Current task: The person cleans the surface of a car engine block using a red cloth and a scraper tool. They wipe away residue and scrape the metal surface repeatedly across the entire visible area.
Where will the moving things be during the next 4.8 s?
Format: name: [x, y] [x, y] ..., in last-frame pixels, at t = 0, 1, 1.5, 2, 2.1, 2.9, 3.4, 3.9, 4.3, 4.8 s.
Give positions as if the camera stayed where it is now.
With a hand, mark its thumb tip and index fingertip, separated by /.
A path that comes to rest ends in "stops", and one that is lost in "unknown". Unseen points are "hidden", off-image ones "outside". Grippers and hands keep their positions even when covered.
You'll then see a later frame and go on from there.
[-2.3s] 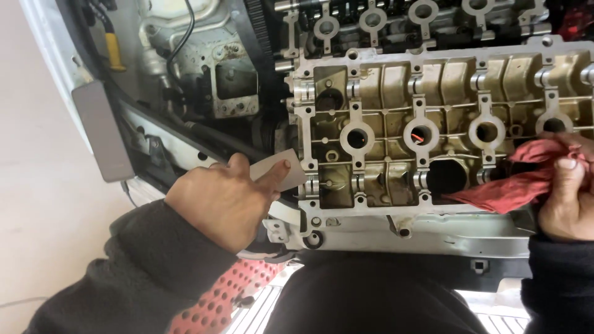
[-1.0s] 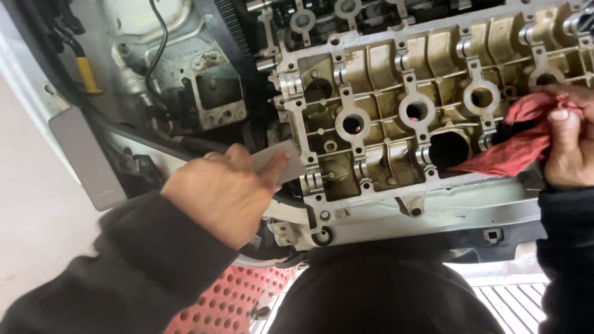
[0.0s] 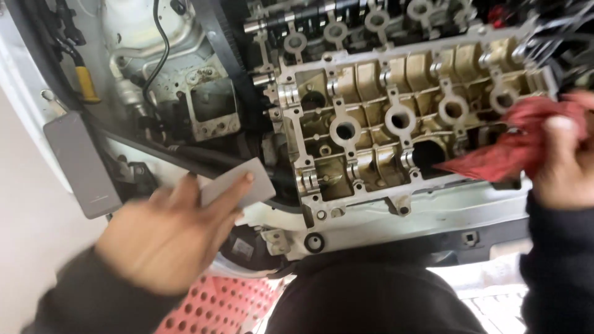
metal scraper with red and grey handle: [206, 196] [184, 263] [209, 229] [280, 142] [281, 145] [291, 125] [301, 131] [283, 152] [295, 146] [341, 132]
red cloth: [516, 143] [277, 203] [342, 142] [373, 134] [370, 136] [372, 137] [378, 143] [377, 141] [396, 129] [494, 114]
aluminium engine valve cover: [424, 117] [424, 117] [424, 117] [418, 106] [419, 104] [418, 109] [413, 119] [402, 123] [410, 119] [417, 118]
left hand: [229, 223]/[252, 176] [203, 276]/[202, 240] [228, 246]/[229, 206] [303, 158]/[307, 121] [305, 157]/[306, 121] [312, 136]/[317, 100] [296, 141]/[329, 110] [273, 168]/[316, 136] [304, 162]/[329, 121] [363, 147]/[368, 114]
right hand: [556, 124]/[557, 109] [313, 154]/[310, 154] [396, 110]/[386, 114] [396, 135]/[383, 134] [392, 136]/[380, 128] [395, 140]/[380, 124] [400, 138]/[391, 128] [416, 126]/[404, 124] [447, 113]/[433, 106] [540, 111]/[535, 105]

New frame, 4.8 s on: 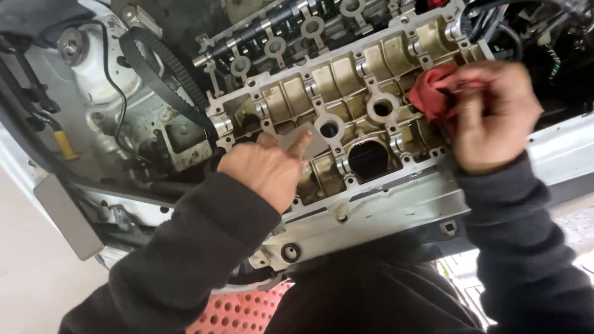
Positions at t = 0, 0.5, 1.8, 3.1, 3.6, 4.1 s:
metal scraper with red and grey handle: [280, 151] [289, 137] [285, 163] [309, 139] [349, 177] [283, 178]
red cloth: [436, 96] [437, 92] [443, 70] [429, 59] [379, 137] [349, 53]
left hand: [303, 161]/[307, 126] [309, 144]/[310, 112] [307, 179]/[315, 138] [314, 156]/[323, 116] [373, 191]/[387, 153] [309, 188]/[303, 150]
right hand: [488, 81]/[477, 77] [469, 86]/[458, 83] [463, 88]/[476, 75] [445, 86]/[448, 75] [430, 151]/[421, 140] [375, 88]/[367, 77]

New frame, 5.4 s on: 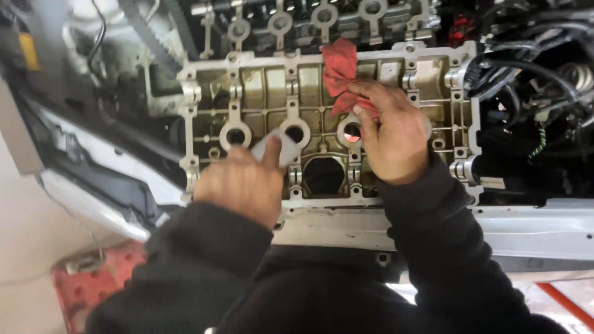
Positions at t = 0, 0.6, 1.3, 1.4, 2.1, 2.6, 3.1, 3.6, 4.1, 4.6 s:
metal scraper with red and grey handle: [258, 159] [256, 158] [278, 119] [269, 140] [309, 165] [319, 161] [328, 161] [338, 165] [344, 150] [319, 142]
red cloth: [343, 79] [346, 79] [351, 80] [350, 79] [412, 82] [420, 85] [420, 87] [423, 93] [422, 93] [425, 85]
aluminium engine valve cover: [323, 134] [325, 133] [331, 133] [329, 132] [325, 133] [329, 137] [330, 140] stops
left hand: [278, 175]/[272, 139] [262, 177]/[275, 131] [279, 140]/[282, 112] [277, 154]/[280, 125] [305, 186]/[328, 143] [317, 178]/[341, 139] [332, 179]/[350, 137] [343, 173]/[350, 141] [347, 162]/[357, 131] [323, 161]/[338, 122]
right hand: [358, 109]/[355, 88] [361, 111]/[357, 89] [362, 111]/[360, 89] [364, 109]/[362, 88] [432, 100]/[433, 88] [435, 113]/[434, 98] [431, 117]/[431, 97] stops

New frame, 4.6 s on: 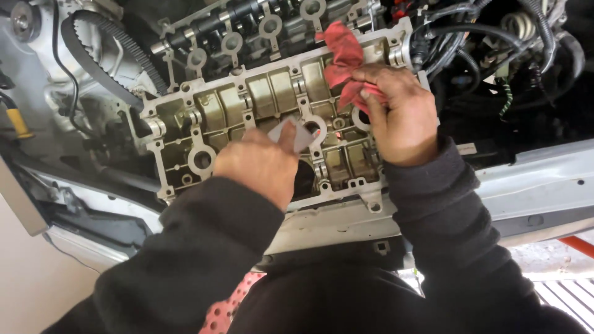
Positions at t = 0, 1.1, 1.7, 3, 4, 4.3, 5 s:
metal scraper with red and grey handle: [273, 143] [266, 143] [268, 115] [268, 123] [270, 126] stops
red cloth: [347, 65] [350, 70] [350, 84] [351, 80] [354, 88] [360, 87] [361, 86]
aluminium engine valve cover: [285, 140] [287, 142] [290, 155] [285, 148] [286, 147] [292, 145] [291, 143]
left hand: [280, 159]/[286, 120] [272, 154]/[286, 113] [272, 155]/[303, 137] [275, 156]/[301, 127] [282, 150]/[304, 122] [289, 151]/[311, 116] [294, 155]/[308, 114]
right hand: [367, 93]/[358, 75] [369, 97]/[360, 78] [371, 108]/[362, 90] [373, 103]/[366, 87] [375, 100]/[364, 82] [377, 99]/[369, 80] [378, 97]/[371, 78]

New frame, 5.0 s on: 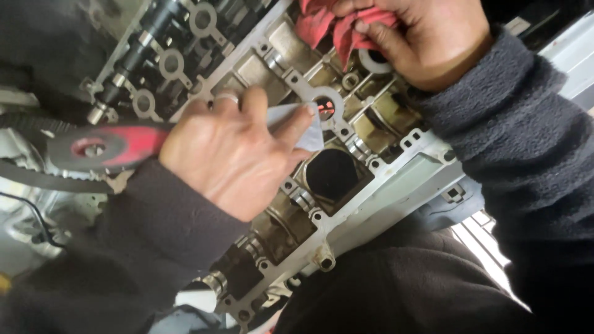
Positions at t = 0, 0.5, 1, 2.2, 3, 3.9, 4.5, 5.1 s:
metal scraper with red and grey handle: [263, 128] [262, 128] [270, 131] [173, 238] [251, 182] [261, 172] [268, 170] [291, 126]
red cloth: [340, 26] [333, 30] [331, 27] [338, 180] [370, 211] [380, 204] [374, 212] [386, 199]
aluminium engine valve cover: [293, 139] [291, 143] [286, 139] [239, 146] [257, 139] [276, 130] [269, 139] [290, 120]
left hand: [304, 151]/[295, 96] [303, 148]/[296, 96] [315, 149]/[308, 101] [200, 246]/[163, 213] [297, 188]/[280, 143] [306, 167]/[274, 125] [302, 161]/[274, 122] [324, 136]/[314, 89]
right hand: [367, 27]/[347, 8] [364, 31]/[345, 13] [353, 25]/[336, 5] [379, 192]/[348, 176] [377, 203]/[363, 181] [372, 191]/[360, 168] [369, 191]/[360, 172] [396, 191]/[402, 156]

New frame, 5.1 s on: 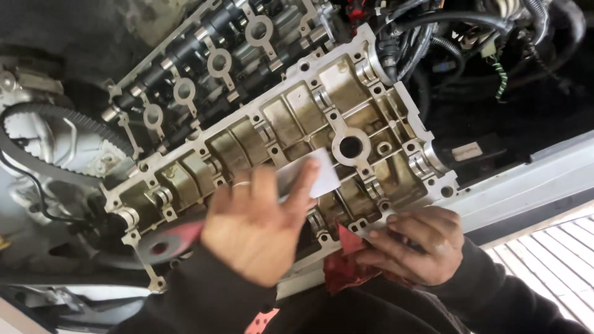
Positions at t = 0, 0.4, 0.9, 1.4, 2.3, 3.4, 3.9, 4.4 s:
metal scraper with red and grey handle: [277, 187] [303, 169] [312, 163] [310, 148] [315, 143] [305, 133] [295, 127] [296, 135]
red cloth: [347, 265] [356, 256] [368, 256] [369, 256] [369, 245] [359, 253] [354, 254] [354, 253]
aluminium engine valve cover: [275, 190] [287, 184] [301, 184] [303, 185] [306, 174] [291, 185] [278, 194] [280, 193]
left hand: [304, 202]/[305, 159] [317, 170]/[330, 132] [327, 170]/[335, 123] [325, 160]/[330, 111] [329, 154]/[341, 110] [310, 145]/[343, 115] [304, 141]/[341, 117] [303, 153]/[336, 130]
right hand: [358, 257]/[369, 233] [363, 249]/[378, 224] [371, 240]/[385, 223] [372, 243]/[386, 225] [372, 242]/[386, 223] [360, 250]/[374, 230] [353, 252]/[368, 230] [354, 250]/[369, 230]

